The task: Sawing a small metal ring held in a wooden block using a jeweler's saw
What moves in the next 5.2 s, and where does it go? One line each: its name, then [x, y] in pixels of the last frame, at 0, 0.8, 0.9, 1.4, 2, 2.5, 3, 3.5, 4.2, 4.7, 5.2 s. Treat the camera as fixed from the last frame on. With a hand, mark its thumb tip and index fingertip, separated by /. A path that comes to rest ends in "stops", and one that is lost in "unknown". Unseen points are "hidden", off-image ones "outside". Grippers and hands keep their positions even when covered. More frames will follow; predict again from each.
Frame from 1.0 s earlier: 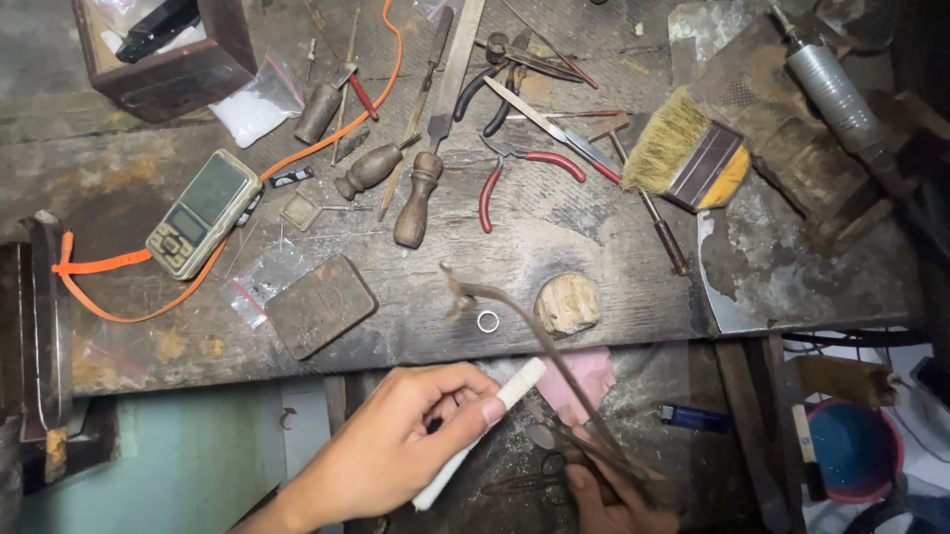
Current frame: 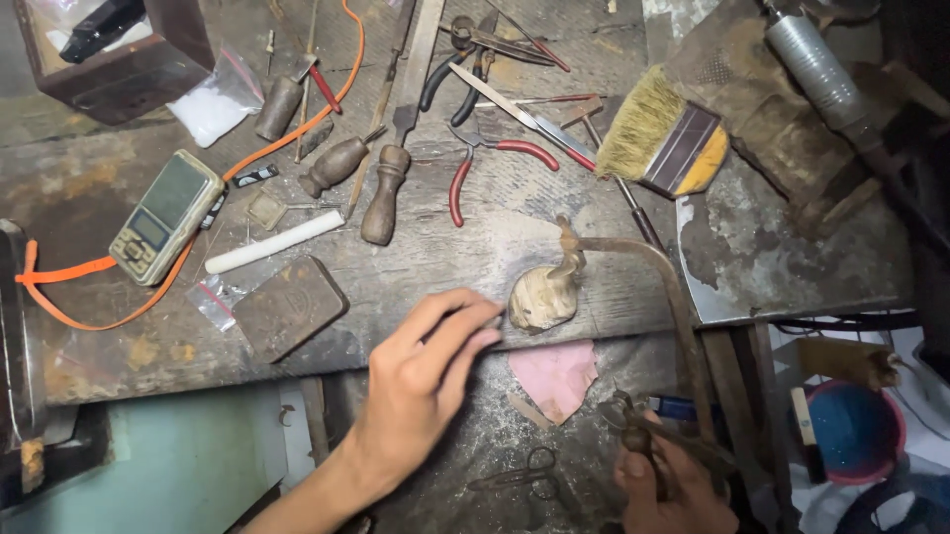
jeweler's saw: [687, 344] [680, 330] [672, 324] [667, 322] [666, 314] [629, 319] [604, 327] [594, 325] [596, 327] [635, 320] [656, 324]
small silver ring: [496, 320] hidden hidden hidden hidden [544, 299] [548, 299] hidden hidden [549, 294] [530, 297]
left hand: [493, 334]/[497, 308] [542, 315]/[544, 296] [541, 314]/[543, 297] [535, 312]/[543, 291] [539, 308]/[539, 290] [542, 307]/[537, 295] [535, 303]/[540, 302] [535, 300]/[538, 298] [533, 299]/[539, 296] [535, 305]/[540, 296] [515, 308]/[526, 300]
right hand: [637, 452]/[645, 428] [628, 440]/[643, 415] [625, 437]/[646, 406] [614, 439]/[642, 410] [608, 438]/[641, 402] [608, 439]/[617, 417] [612, 440]/[610, 416] [617, 428]/[607, 403] [627, 432]/[614, 414] [636, 451]/[625, 433] [648, 441]/[643, 422]

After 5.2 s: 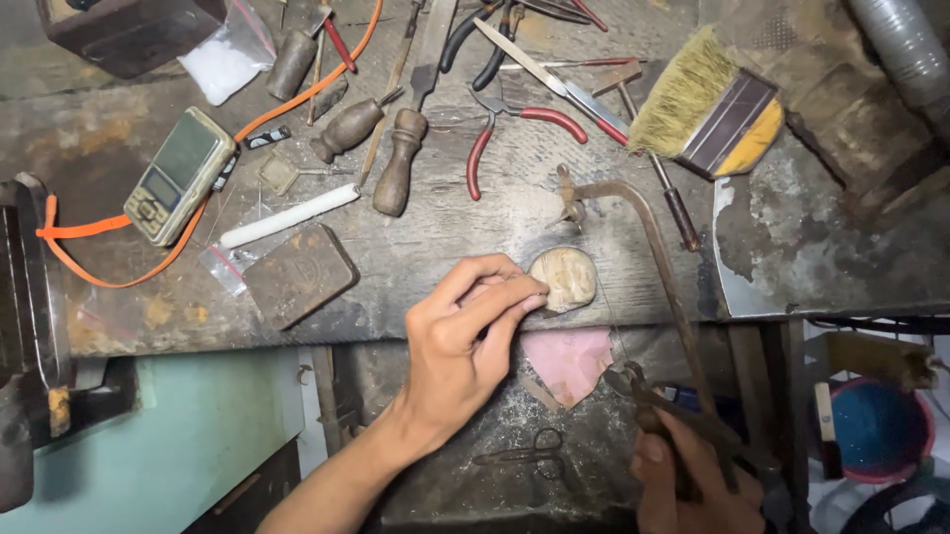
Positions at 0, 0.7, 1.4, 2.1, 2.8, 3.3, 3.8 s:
jeweler's saw: [680, 316] [612, 319] [577, 313] [578, 325] [577, 313] [577, 327] [572, 299]
small silver ring: [545, 284] [520, 286] stops
left hand: [529, 295]/[541, 287] [511, 295]/[513, 289] [506, 287]/[507, 294] stops
right hand: [661, 436]/[657, 417] [585, 451]/[603, 430] [583, 423]/[579, 395] [587, 448]/[579, 418] [582, 426]/[577, 390] [588, 441]/[580, 411] [577, 418]/[574, 385]

